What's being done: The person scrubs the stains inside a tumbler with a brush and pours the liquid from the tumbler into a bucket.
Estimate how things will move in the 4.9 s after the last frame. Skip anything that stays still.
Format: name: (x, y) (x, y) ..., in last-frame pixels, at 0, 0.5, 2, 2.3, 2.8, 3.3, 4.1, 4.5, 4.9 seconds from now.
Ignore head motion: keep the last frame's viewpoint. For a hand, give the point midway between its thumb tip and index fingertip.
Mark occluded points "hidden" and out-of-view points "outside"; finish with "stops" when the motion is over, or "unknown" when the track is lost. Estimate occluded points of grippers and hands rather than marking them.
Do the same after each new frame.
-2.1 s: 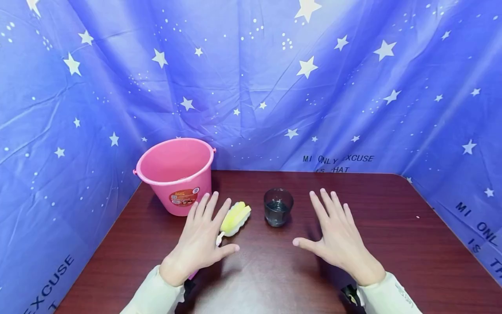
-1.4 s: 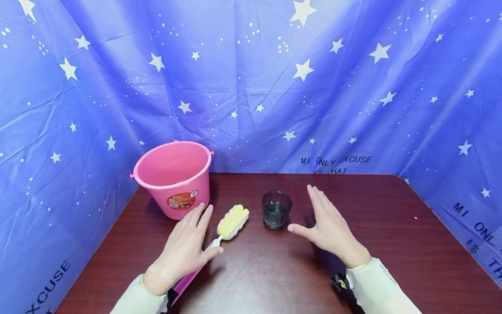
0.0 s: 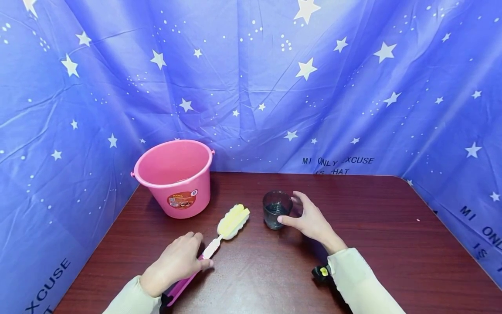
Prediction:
sponge brush with pink handle: (211, 249) (211, 249) (207, 244) (207, 243) (205, 240) (204, 237) (201, 229) (202, 224) (210, 215)
left hand: (212, 259) (211, 260) (203, 252) (201, 252) (202, 247) (204, 242) (201, 234) (202, 228) (211, 218)

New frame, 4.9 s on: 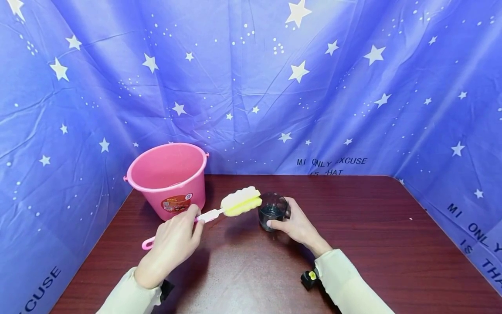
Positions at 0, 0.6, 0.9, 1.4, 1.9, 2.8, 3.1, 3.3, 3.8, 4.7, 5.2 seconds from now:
sponge brush with pink handle: (205, 218) (213, 210) (217, 207) (222, 201) (229, 196) (233, 191) (236, 189) (237, 188) (241, 187) (250, 184) (253, 185)
left hand: (205, 221) (212, 212) (216, 209) (221, 202) (229, 197) (234, 191) (238, 189) (240, 188) (246, 189) (257, 183) (263, 185)

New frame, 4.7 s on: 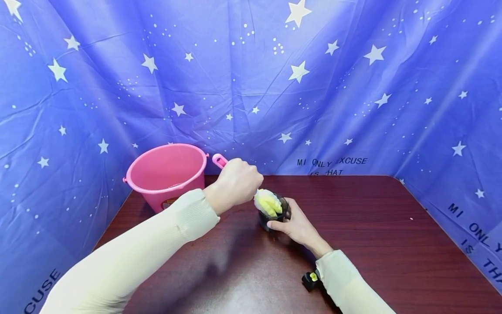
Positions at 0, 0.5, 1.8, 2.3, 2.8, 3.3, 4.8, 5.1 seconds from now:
sponge brush with pink handle: (250, 185) (254, 186) (259, 188) (261, 187) (264, 187) (268, 187) (265, 181) (264, 181)
left hand: (257, 184) (264, 186) (269, 189) (272, 190) (277, 190) (279, 191) (278, 181) (277, 181)

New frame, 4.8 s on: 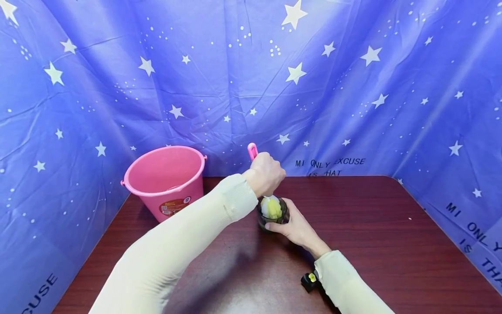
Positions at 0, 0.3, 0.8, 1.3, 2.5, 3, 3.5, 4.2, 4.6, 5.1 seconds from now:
sponge brush with pink handle: (264, 182) (262, 182) (260, 184) (262, 186) (269, 182) (267, 181) (263, 182) (263, 185) (269, 185) (275, 184)
left hand: (277, 183) (275, 182) (273, 186) (275, 191) (282, 183) (281, 179) (276, 182) (275, 192) (281, 189) (293, 182)

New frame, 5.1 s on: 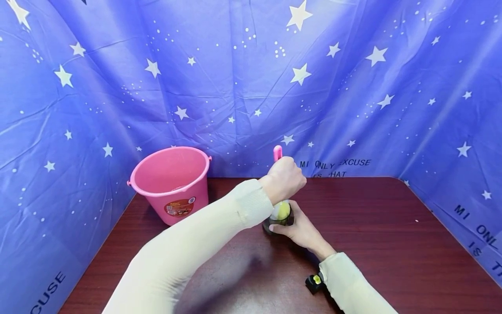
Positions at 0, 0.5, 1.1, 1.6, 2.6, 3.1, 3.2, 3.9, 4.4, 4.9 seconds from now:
sponge brush with pink handle: (279, 185) (276, 181) (271, 181) (266, 183) (273, 185) (276, 185) (276, 185) (274, 185) (265, 185) (268, 188)
left hand: (298, 183) (289, 180) (285, 179) (279, 183) (288, 188) (293, 185) (293, 185) (283, 181) (278, 186) (280, 191)

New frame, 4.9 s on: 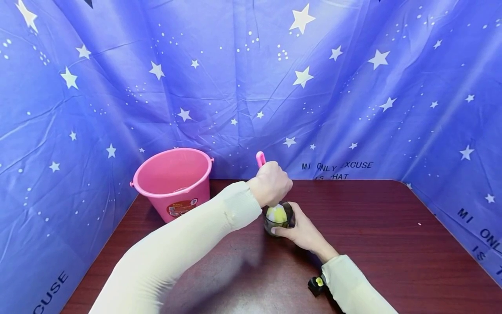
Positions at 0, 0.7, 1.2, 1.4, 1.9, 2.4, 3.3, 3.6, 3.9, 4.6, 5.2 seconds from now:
sponge brush with pink handle: (270, 189) (276, 187) (275, 186) (273, 185) (271, 185) (268, 186) (274, 189) (280, 189) (282, 188) (282, 188) (276, 187)
left hand: (282, 193) (290, 190) (286, 186) (285, 186) (283, 185) (279, 187) (288, 192) (296, 190) (298, 188) (292, 181) (285, 183)

